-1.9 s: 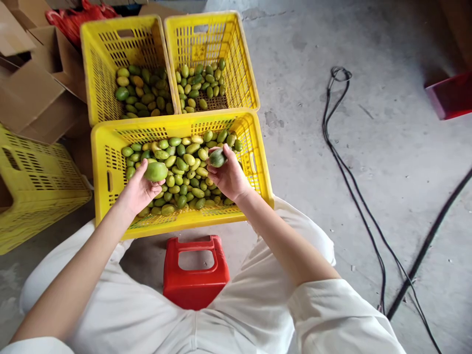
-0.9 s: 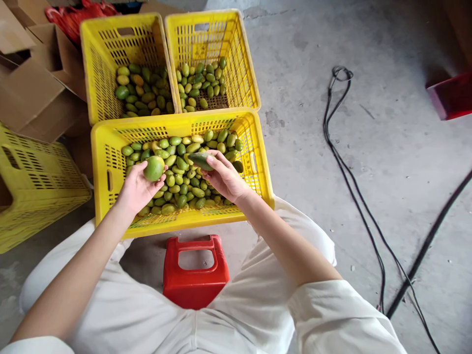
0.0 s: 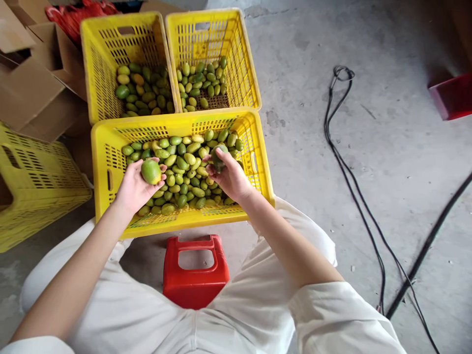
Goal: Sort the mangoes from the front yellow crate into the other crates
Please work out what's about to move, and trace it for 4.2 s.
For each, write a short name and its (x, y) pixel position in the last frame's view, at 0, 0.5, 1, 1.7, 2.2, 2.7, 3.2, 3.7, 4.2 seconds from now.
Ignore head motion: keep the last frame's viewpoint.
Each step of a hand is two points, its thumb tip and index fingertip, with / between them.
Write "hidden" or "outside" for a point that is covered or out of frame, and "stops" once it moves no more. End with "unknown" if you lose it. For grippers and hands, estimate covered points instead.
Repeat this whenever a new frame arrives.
large green mango with yellow patch: (151, 172) (150, 170) (145, 165) (144, 165) (144, 167) (144, 161) (142, 159) stops
dark green mango: (219, 157) (212, 158) (224, 156) (216, 154) (225, 167) (224, 169) (218, 160) (224, 155) (222, 149)
left hand: (147, 157)/(154, 160) (149, 152)/(152, 160) (137, 145)/(146, 159) (136, 156)/(139, 153) (144, 156)/(144, 158) (138, 147)/(141, 152) (133, 146)/(137, 152) (133, 154)/(139, 145) (131, 148)/(134, 151)
right hand: (208, 143)/(213, 155) (210, 147)/(208, 147) (223, 131)/(210, 155) (217, 149)/(221, 147) (213, 142)/(221, 150) (218, 157)/(219, 157) (209, 145)/(216, 147) (224, 140)/(216, 141) (214, 144)/(223, 144)

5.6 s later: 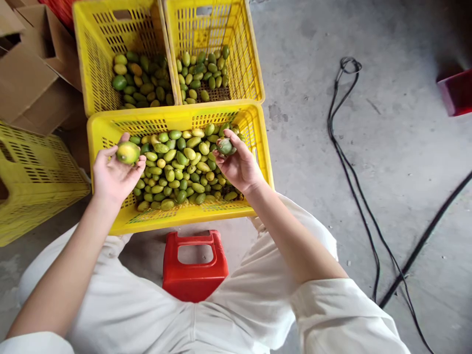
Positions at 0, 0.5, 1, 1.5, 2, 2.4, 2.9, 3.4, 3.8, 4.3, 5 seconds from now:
large green mango with yellow patch: (128, 153) (139, 157) (143, 158) (145, 154) (142, 156) (133, 158) (133, 147) (137, 154) (137, 151) (135, 153) (140, 155)
dark green mango: (225, 147) (222, 154) (221, 154) (217, 152) (223, 154) (220, 156) (220, 151) (224, 152) (221, 149) (225, 150) (219, 150)
left hand: (120, 142)/(120, 137) (142, 150)/(135, 147) (138, 146)/(144, 147) (143, 144)/(139, 148) (138, 148)/(136, 147) (140, 147)/(133, 147) (127, 135)/(126, 141) (131, 141)/(132, 142) (131, 141)/(126, 143) (133, 138)/(135, 141) (135, 142)/(135, 147)
right hand: (224, 130)/(225, 136) (217, 138)/(221, 140) (217, 129)/(214, 148) (213, 135)/(215, 142) (213, 143)/(219, 144) (214, 137)/(215, 145) (220, 133)/(214, 137) (220, 128)/(218, 143) (220, 128)/(215, 137) (220, 134)/(221, 142) (213, 132)/(214, 142)

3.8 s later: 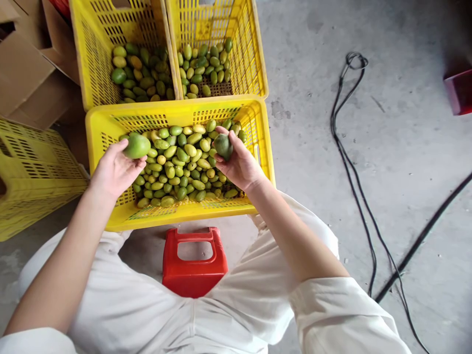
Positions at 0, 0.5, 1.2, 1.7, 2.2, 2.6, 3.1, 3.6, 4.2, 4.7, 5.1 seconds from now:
large green mango with yellow patch: (136, 147) (135, 149) (140, 150) (137, 148) (135, 151) (131, 148) (127, 144) (134, 149) (133, 154) (135, 148) (134, 153)
left hand: (131, 136)/(126, 138) (133, 133)/(135, 136) (135, 137)/(135, 142) (138, 138)/(136, 139) (136, 139)/(134, 139) (126, 127)/(127, 138) (119, 122)/(124, 132) (130, 139)/(122, 133) (136, 137)/(133, 140) (122, 128)/(137, 139) (127, 127)/(132, 142)
right hand: (222, 124)/(217, 133) (223, 130)/(223, 138) (216, 128)/(216, 138) (227, 117)/(224, 140) (223, 121)/(219, 142) (226, 119)/(220, 131) (224, 119)/(220, 139) (215, 129)/(216, 138) stops

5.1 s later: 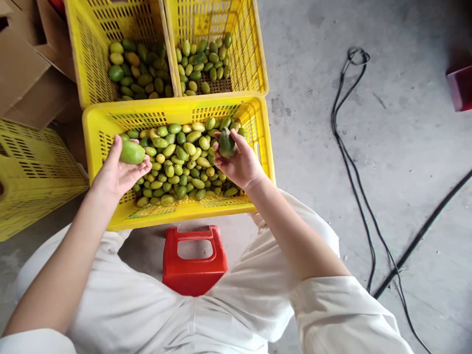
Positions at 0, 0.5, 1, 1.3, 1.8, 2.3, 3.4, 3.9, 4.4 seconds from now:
large green mango with yellow patch: (131, 152) (133, 147) (132, 155) (127, 146) (117, 144) (108, 145) (128, 150) (134, 154) (132, 153)
dark green mango: (226, 143) (223, 145) (225, 140) (228, 136) (227, 136) (235, 138) (218, 146) (219, 149) (216, 139)
left hand: (124, 125)/(129, 140) (127, 129)/(131, 137) (130, 137)/(130, 139) (122, 129)/(121, 136) (108, 127)/(116, 124) (120, 105)/(136, 125) (128, 130)/(121, 138) (126, 121)/(139, 143) (131, 131)/(129, 143)
right hand: (223, 120)/(213, 135) (223, 122)/(219, 137) (226, 122)/(225, 128) (227, 124)/(224, 127) (226, 123)/(221, 123) (237, 115)/(226, 129) (216, 142)/(215, 127) (216, 135)/(215, 138) (212, 130)/(216, 140)

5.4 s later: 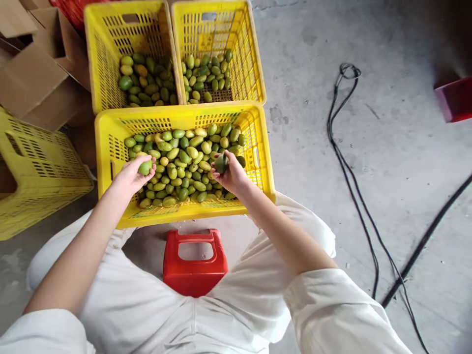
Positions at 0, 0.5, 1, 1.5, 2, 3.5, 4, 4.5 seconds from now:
large green mango with yellow patch: (145, 167) (138, 153) (133, 168) (128, 191) (121, 155) hidden hidden hidden
dark green mango: (221, 164) (221, 160) (227, 171) (228, 104) hidden hidden hidden hidden
left hand: (154, 158)/(148, 155) (144, 146)/(133, 144) (137, 159)/(132, 159) (130, 184)/(127, 179) (120, 146)/(121, 143) (148, 160)/(142, 155) unknown
right hand: (212, 145)/(216, 155) (207, 154)/(218, 150) (221, 166)/(230, 164) (228, 94)/(226, 96) (224, 183)/(224, 183) (227, 200)/(227, 199) (224, 198)/(225, 197) (212, 182)/(212, 178)

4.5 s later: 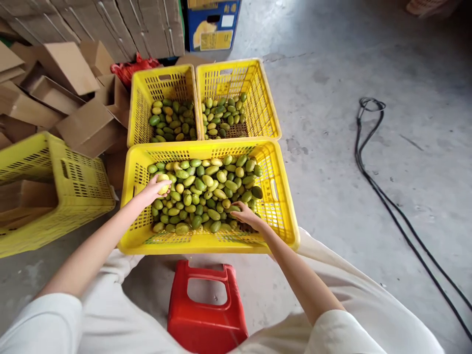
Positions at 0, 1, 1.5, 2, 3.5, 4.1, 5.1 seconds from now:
pale yellow mango: (164, 183) (169, 193) (168, 190) (159, 196) (162, 195) (158, 200) (151, 201)
green oval mango: (234, 209) (236, 193) (245, 192) (244, 188) (253, 194) (256, 192) (253, 194)
left hand: (177, 181)/(166, 178) (177, 193)/(165, 183) (169, 181)/(167, 181) (159, 187)/(162, 183) (161, 173)/(168, 180) (162, 176)/(161, 187) (155, 181)/(155, 186)
right hand: (227, 211)/(227, 207) (233, 192)/(237, 183) (241, 171)/(235, 183) (239, 171)/(232, 178) (246, 169)/(247, 182) (253, 167)/(251, 179) (240, 171)/(249, 184)

